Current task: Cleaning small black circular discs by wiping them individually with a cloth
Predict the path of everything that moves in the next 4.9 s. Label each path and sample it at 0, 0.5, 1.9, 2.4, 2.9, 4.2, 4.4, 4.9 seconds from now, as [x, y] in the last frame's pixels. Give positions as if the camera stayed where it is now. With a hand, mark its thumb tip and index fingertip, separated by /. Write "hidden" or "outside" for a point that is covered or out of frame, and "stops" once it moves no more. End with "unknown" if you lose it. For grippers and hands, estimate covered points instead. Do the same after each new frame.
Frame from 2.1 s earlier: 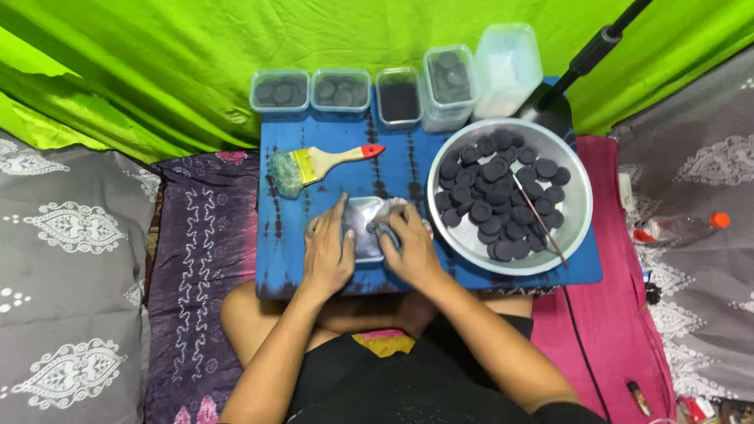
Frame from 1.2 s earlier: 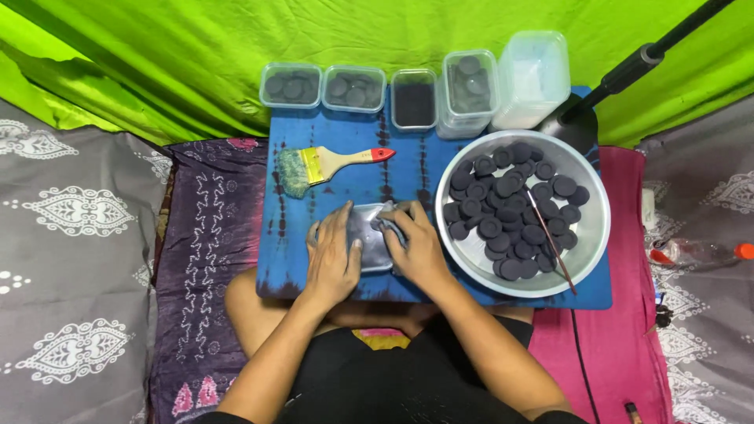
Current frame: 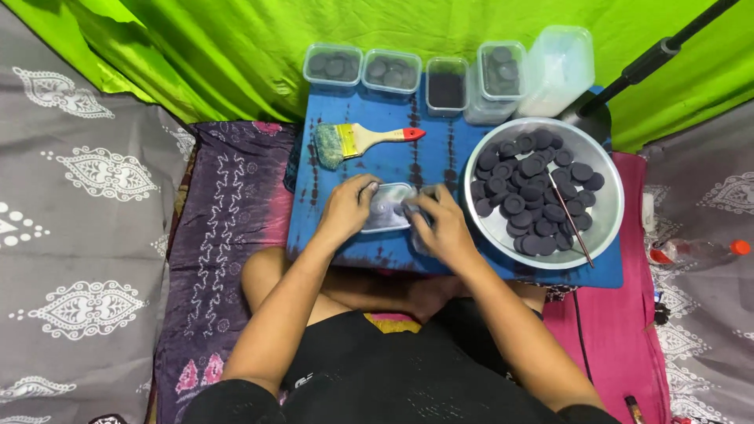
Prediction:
stained wiping cloth: [418, 219] [424, 212] [417, 218] [417, 213] [416, 214] [408, 227] [416, 215] [424, 197]
left hand: [375, 184]/[385, 184] [365, 197]/[359, 169] [387, 186]/[399, 176] [373, 216]/[382, 183] [370, 202]/[379, 171] [358, 179]/[366, 175] [370, 215]/[365, 180] [390, 241]/[374, 170]
right hand: [412, 214]/[404, 203] [406, 229]/[396, 219] [403, 206]/[395, 195] [408, 198]/[400, 189] [404, 193]/[400, 182] [404, 219]/[399, 209] [394, 187]/[389, 173] [391, 190]/[389, 180]

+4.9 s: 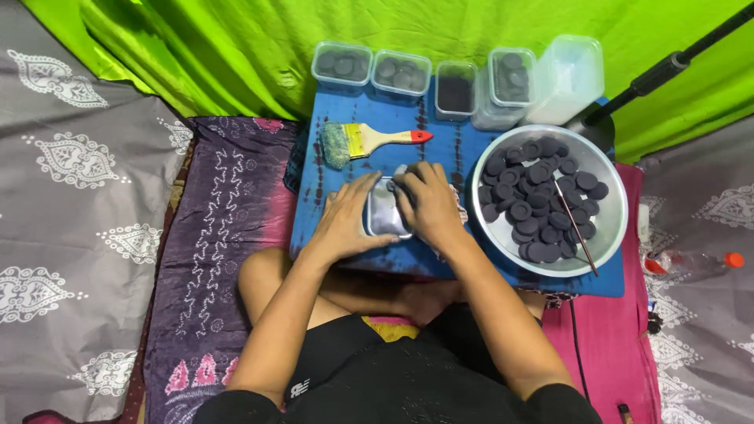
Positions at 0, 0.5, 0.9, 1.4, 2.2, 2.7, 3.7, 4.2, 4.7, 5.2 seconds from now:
stained wiping cloth: [431, 200] [427, 198] [453, 204] [434, 192] [428, 222] [427, 232] [432, 236] [439, 242] [436, 245] [434, 248]
left hand: [395, 244]/[382, 171] [395, 244]/[378, 170] [395, 243]/[378, 172] [397, 246]/[379, 172] [392, 232]/[360, 192] [378, 201]/[394, 175] [374, 202]/[390, 175] [377, 201]/[382, 171] [372, 198]/[374, 170] [379, 203]/[393, 180]
right hand: [398, 192]/[396, 182] [399, 199]/[399, 194] [390, 186]/[390, 185] [399, 217]/[404, 208] [394, 191]/[396, 186] [402, 205]/[401, 201] [419, 208]/[419, 197] [415, 198]/[418, 192] [411, 198]/[415, 197] [412, 210]/[418, 205]

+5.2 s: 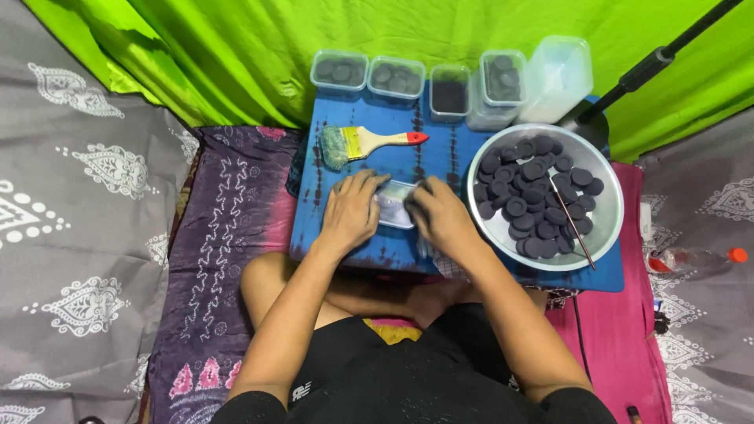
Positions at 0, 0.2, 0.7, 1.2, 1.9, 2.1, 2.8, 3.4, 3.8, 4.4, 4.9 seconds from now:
stained wiping cloth: [430, 245] [433, 247] [434, 210] [432, 233] [446, 205] [447, 212] [435, 224] [449, 218] [428, 211] [444, 204] [433, 226]
left hand: [375, 201]/[388, 179] [382, 206]/[386, 181] [391, 211]/[406, 185] [396, 217]/[395, 179] [395, 214]/[405, 173] [394, 213]/[408, 180] [391, 208]/[399, 178] [393, 210]/[402, 178] [402, 235]/[401, 178] [403, 245]/[394, 174] [407, 243]/[394, 173]
right hand: [408, 208]/[413, 203] [412, 214]/[412, 210] [419, 220]/[417, 215] [416, 201]/[420, 195] [411, 222]/[409, 216] [409, 227]/[409, 224] [414, 207]/[411, 204] [409, 237]/[403, 234] [407, 209]/[404, 206] [392, 207]/[391, 205] [421, 203]/[421, 201]

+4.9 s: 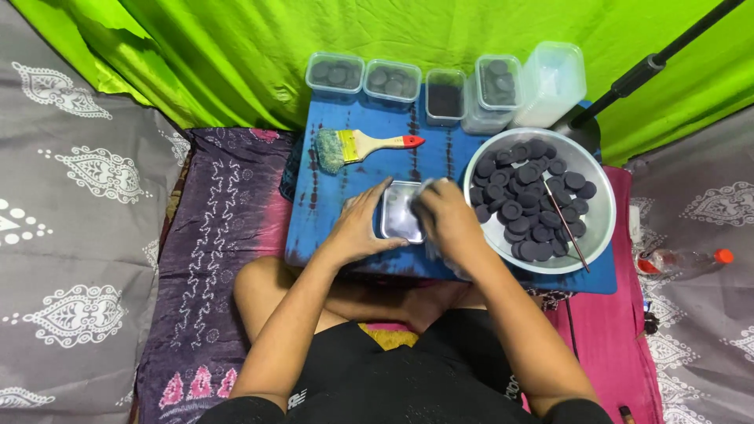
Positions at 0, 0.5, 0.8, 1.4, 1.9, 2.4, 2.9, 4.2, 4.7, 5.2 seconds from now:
small clear plastic container: [403, 212] [404, 211] [405, 210] [405, 211] [405, 211] [406, 210] [405, 211] [392, 217] [395, 209] [374, 179]
stained wiping cloth: [431, 231] [450, 218] [447, 213] [450, 217] [451, 217] [451, 216] [436, 209] [445, 218] [427, 206] [421, 252]
left hand: [406, 248]/[391, 177] [399, 250]/[387, 178] [403, 253]/[388, 179] [399, 251]/[388, 178] [400, 252]/[389, 178] [399, 251]/[389, 178] [409, 249]/[390, 178] [379, 192]/[393, 167] [371, 198]/[387, 179] [357, 188]/[354, 162]
right hand: [419, 208]/[419, 206] [399, 239]/[397, 236] [403, 220]/[399, 222] [395, 230]/[394, 231] [397, 235]/[399, 234] [401, 236]/[397, 232] [429, 233]/[428, 232] [405, 242]/[406, 245] [416, 216]/[415, 211] [417, 228]/[412, 224]

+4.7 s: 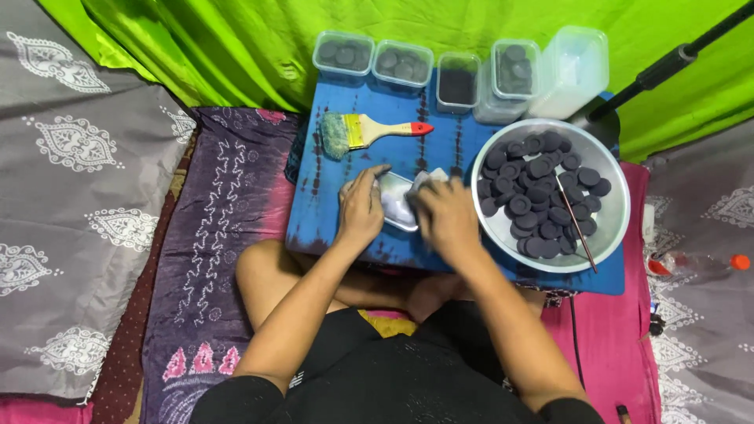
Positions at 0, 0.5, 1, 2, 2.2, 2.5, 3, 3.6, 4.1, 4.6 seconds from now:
small clear plastic container: [397, 200] [376, 168] [366, 171] [386, 182] [386, 182] [386, 182] [388, 184] [389, 180] stops
stained wiping cloth: [430, 198] [420, 246] [315, 237] [353, 224] [316, 160] [278, 72] [340, 193] [338, 186] [341, 184] [344, 197]
left hand: [373, 188]/[390, 168] [359, 176]/[356, 150] [301, 210]/[282, 178] [384, 176]/[379, 160] [342, 109]/[336, 93] [287, 71]/[272, 58] [388, 206]/[391, 185] [389, 179]/[391, 156] [389, 196]/[394, 171] [396, 223]/[400, 194]
right hand: [418, 208]/[417, 202] [417, 221]/[412, 217] [367, 195]/[363, 156] [393, 172]/[389, 140] [400, 116]/[396, 97] [438, 77]/[428, 72] [409, 172]/[391, 147] [407, 174]/[393, 144] stops

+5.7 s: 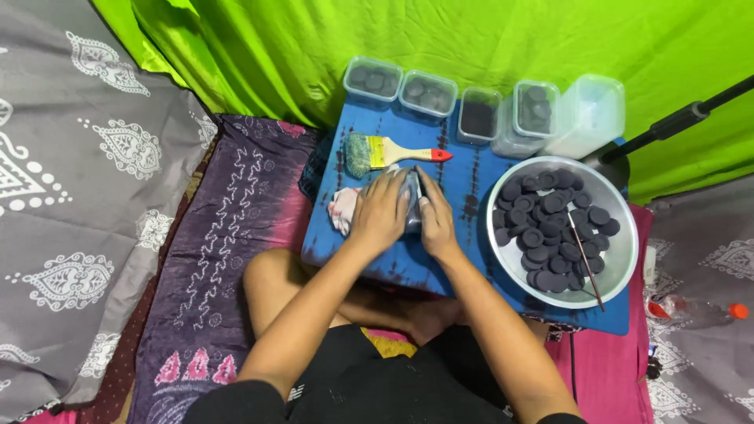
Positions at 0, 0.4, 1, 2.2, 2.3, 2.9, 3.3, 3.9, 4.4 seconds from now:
left hand: [408, 194]/[406, 171] [410, 211]/[413, 177] [410, 219]/[411, 185] [403, 195]/[401, 182] [403, 190]/[399, 186] [413, 226]/[413, 193] [411, 223]/[408, 188] [412, 212]/[409, 175] [419, 233]/[412, 192]

